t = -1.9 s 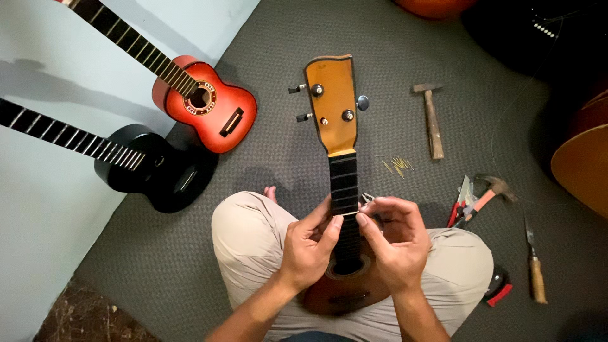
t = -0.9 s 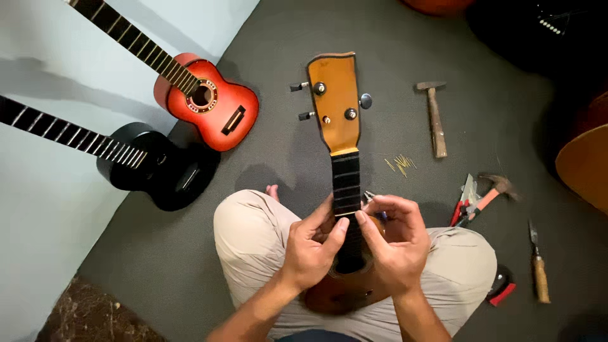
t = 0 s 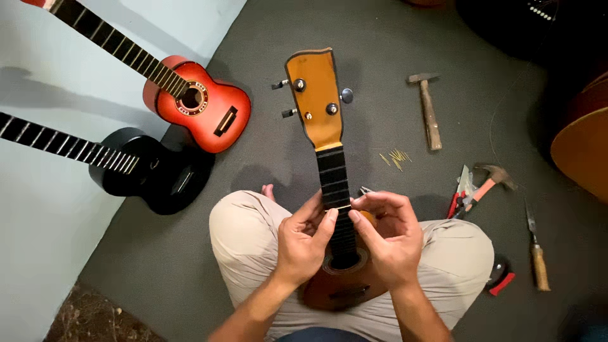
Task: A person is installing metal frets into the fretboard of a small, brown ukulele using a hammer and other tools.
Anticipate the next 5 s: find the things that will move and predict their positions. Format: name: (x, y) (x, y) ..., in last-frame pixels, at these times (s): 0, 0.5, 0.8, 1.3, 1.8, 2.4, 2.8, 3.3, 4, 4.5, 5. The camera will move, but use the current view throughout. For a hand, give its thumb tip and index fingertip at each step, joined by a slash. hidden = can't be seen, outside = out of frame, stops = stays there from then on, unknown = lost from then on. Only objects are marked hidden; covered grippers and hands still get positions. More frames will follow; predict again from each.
right hand: (354, 216)/(369, 197) (351, 210)/(368, 199) (353, 213)/(369, 207) (352, 215)/(369, 207) (352, 213)/(368, 203) (353, 215)/(368, 204) (353, 213)/(368, 202) (358, 212)/(372, 200) (348, 208)/(353, 201) (349, 209)/(352, 199) (353, 212)/(357, 208)

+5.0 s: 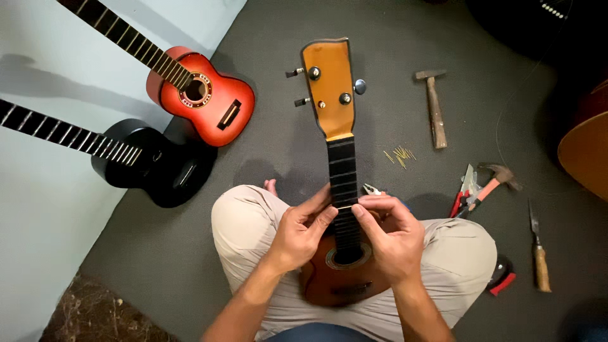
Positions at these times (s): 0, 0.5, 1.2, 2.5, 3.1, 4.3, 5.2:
small brown ukulele: (344, 208) (344, 207) (344, 207) (350, 208) (342, 204) (349, 193) (381, 239)
wooden-handled hammer: (434, 105) (434, 105) (434, 105) (434, 105) (434, 105) (457, 108) (425, 248)
brass fret wire piece: (345, 207) (346, 206) (342, 205) (358, 187) (349, 167) (351, 161) (372, 206)
left hand: (334, 210)/(337, 183) (335, 210)/(337, 185) (339, 215)/(338, 184) (356, 185)/(373, 162) (347, 167)/(356, 150) (351, 162)/(357, 148) (367, 208)/(374, 202)
right hand: (358, 209)/(362, 205) (357, 212)/(361, 205) (356, 207)/(359, 204) (362, 190)/(350, 187) (383, 164)/(376, 157) (432, 148)/(436, 138) (424, 283)/(436, 249)

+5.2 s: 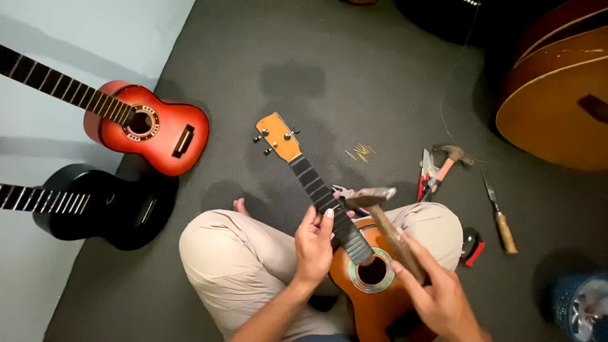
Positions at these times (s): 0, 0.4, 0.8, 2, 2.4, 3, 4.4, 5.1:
small brown ukulele: (350, 237) (350, 239) (348, 238) (348, 239) (348, 239) (348, 239) (344, 244) (324, 223)
wooden-handled hammer: (391, 237) (380, 241) (375, 240) (377, 240) (377, 241) (378, 241) (428, 245) (401, 240)
brass fret wire piece: (335, 208) hidden hidden (334, 209) (334, 209) (334, 209) (332, 228) (325, 210)
left hand: (330, 211)/(337, 203) (329, 213)/(332, 204) (328, 212)/(332, 198) (328, 212)/(331, 214) (328, 212)/(329, 215) (328, 212)/(331, 204) (317, 227)/(333, 200) (311, 206)/(327, 190)
right hand: (397, 272)/(401, 237) (388, 277)/(390, 241) (385, 273)/(387, 237) (385, 274)/(389, 238) (384, 274)/(389, 239) (385, 274)/(389, 240) (421, 276)/(431, 247) (397, 275)/(397, 239)

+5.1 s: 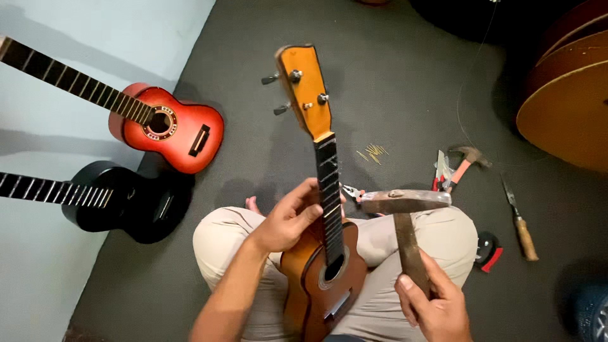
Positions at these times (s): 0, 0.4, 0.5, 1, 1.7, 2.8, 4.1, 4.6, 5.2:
small brown ukulele: (331, 223) (328, 220) (329, 221) (331, 226) (336, 222) (339, 224) stops
wooden-handled hammer: (408, 242) (411, 250) (406, 245) (382, 241) (387, 245) (401, 246) (390, 248) (390, 249) (408, 246)
left hand: (318, 206)/(335, 190) (318, 186)/(331, 171) (320, 188)/(331, 174) (314, 197)/(332, 182) (341, 196)/(346, 182) (334, 196)/(345, 187) (334, 202)/(344, 192) (333, 201)/(343, 193) (336, 201)/(345, 188)
right hand: (404, 278)/(405, 241) (400, 275)/(407, 259) (396, 267)/(402, 256) (381, 260)/(374, 249) (382, 262)/(376, 255) (395, 264)/(388, 251) (386, 269)/(380, 258) (389, 268)/(385, 257) (405, 263)/(394, 249)

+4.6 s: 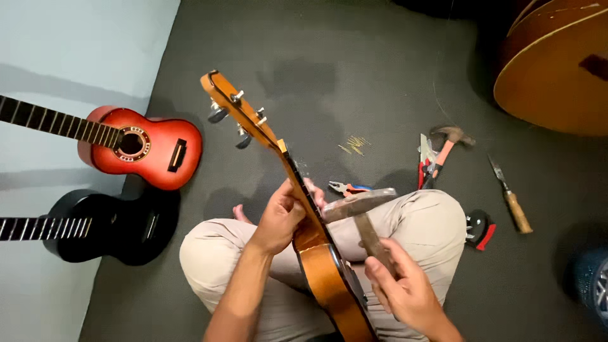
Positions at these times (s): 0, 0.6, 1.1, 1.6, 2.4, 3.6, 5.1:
small brown ukulele: (312, 228) (316, 227) (312, 225) (304, 217) (311, 225) (311, 227) (312, 219)
wooden-handled hammer: (371, 241) (388, 237) (393, 236) (393, 238) (389, 238) (365, 245) (419, 206)
brass fret wire piece: hidden hidden hidden (296, 182) (309, 203) (310, 206) hidden
left hand: (300, 203)/(313, 192) (305, 202)/(315, 187) (311, 208)/(305, 173) (293, 190)/(287, 166) (301, 208)/(309, 185) (311, 211)/(314, 191) (301, 204)/(313, 186)
right hand: (371, 262)/(368, 251) (386, 255)/(374, 241) (388, 253)/(382, 244) (389, 254)/(380, 242) (382, 255)/(376, 238) (357, 259)/(365, 234) (412, 219)/(413, 218)

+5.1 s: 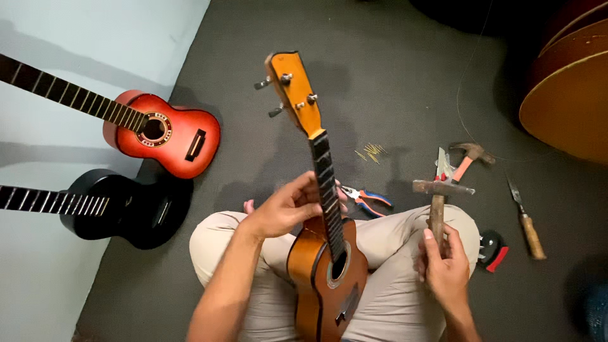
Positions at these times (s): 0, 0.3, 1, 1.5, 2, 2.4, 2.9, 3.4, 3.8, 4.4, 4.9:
wooden-handled hammer: (436, 220) (420, 235) (391, 245) (393, 243) (391, 241) (393, 245) (385, 249) (431, 233) (448, 221) (441, 219) (441, 219)
brass fret wire piece: hidden hidden hidden hidden hidden hidden hidden hidden (321, 187) (330, 192) (331, 195)
left hand: (322, 207)/(335, 190) (332, 202)/(336, 183) (339, 210)/(344, 191) (342, 207)/(344, 188) (342, 205)/(347, 187) (342, 208)/(346, 188) (339, 213)/(342, 191) (325, 193)/(330, 170) (321, 195)/(321, 168) (323, 194)/(334, 175) (325, 197)/(335, 176)
right hand: (427, 233)/(428, 232) (413, 246)/(407, 238) (387, 261)/(381, 255) (388, 259)/(382, 254) (389, 256)/(382, 249) (388, 261)/(384, 250) (382, 266)/(383, 254) (423, 246)/(420, 240) (439, 233)/(439, 230) (434, 229)/(433, 229) (433, 230)/(433, 227)

